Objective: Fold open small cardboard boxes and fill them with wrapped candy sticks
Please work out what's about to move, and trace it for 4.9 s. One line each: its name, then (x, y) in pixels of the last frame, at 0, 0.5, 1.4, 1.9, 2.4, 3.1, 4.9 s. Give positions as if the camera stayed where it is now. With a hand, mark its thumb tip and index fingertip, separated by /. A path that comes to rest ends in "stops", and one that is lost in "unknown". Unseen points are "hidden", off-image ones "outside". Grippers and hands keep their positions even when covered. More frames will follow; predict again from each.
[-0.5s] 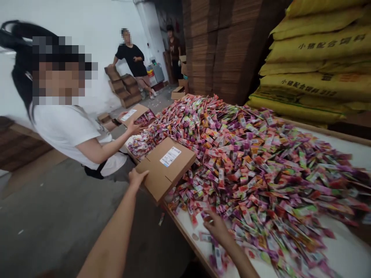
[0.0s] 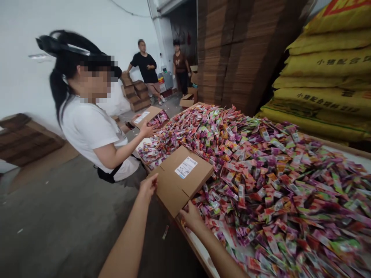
small brown cardboard box: (181, 178) (179, 180) outside hidden hidden hidden hidden
left hand: (155, 174)/(154, 177) (155, 182)/(155, 187) (264, 276)/(241, 249) outside unknown

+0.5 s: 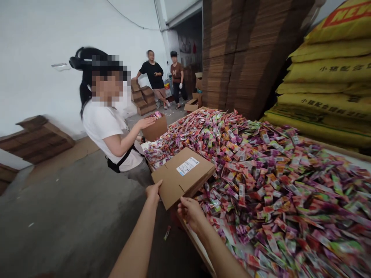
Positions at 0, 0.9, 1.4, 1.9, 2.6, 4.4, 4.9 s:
small brown cardboard box: (181, 176) outside outside outside outside hidden outside
left hand: (160, 177)/(160, 181) (257, 259)/(238, 239) outside unknown

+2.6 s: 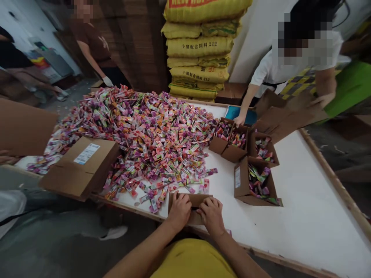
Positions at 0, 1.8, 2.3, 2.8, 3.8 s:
small brown cardboard box: (192, 208) hidden (163, 194) hidden (159, 178)
bunch of wrapped candy sticks: hidden hidden (178, 167) (170, 175) (158, 177)

